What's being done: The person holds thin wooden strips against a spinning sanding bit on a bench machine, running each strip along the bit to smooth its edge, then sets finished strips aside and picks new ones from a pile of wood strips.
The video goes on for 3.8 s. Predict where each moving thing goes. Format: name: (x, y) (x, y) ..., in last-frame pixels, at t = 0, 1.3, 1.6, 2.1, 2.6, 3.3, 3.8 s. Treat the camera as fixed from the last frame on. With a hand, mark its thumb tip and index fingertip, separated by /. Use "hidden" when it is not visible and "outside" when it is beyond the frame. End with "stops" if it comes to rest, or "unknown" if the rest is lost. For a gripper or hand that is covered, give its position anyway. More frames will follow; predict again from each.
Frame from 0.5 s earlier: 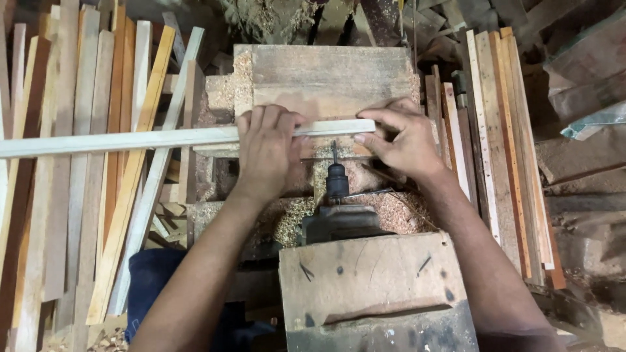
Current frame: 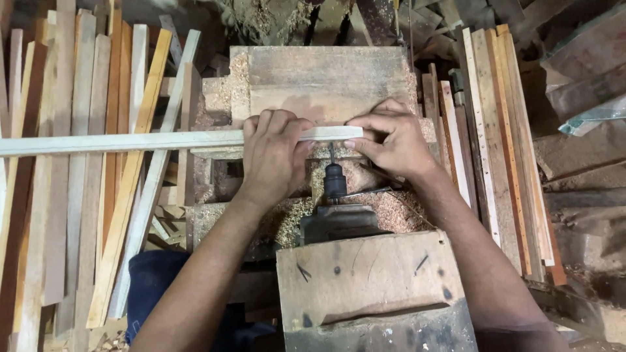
long pale wooden strip: (178, 140) (171, 141) (166, 138) (226, 112) (410, 126) (568, 147) (589, 137)
left hand: (311, 144)/(307, 132) (310, 147)/(308, 137) (309, 137)/(303, 122) (304, 141)/(315, 126) (427, 147)/(424, 129) (576, 239)/(561, 221) (560, 195)/(530, 185)
right hand: (350, 142)/(349, 128) (347, 147)/(346, 131) (349, 134)/(347, 117) (383, 161)/(377, 129) (513, 242)/(520, 218) (558, 218)/(560, 212) (564, 196)/(567, 183)

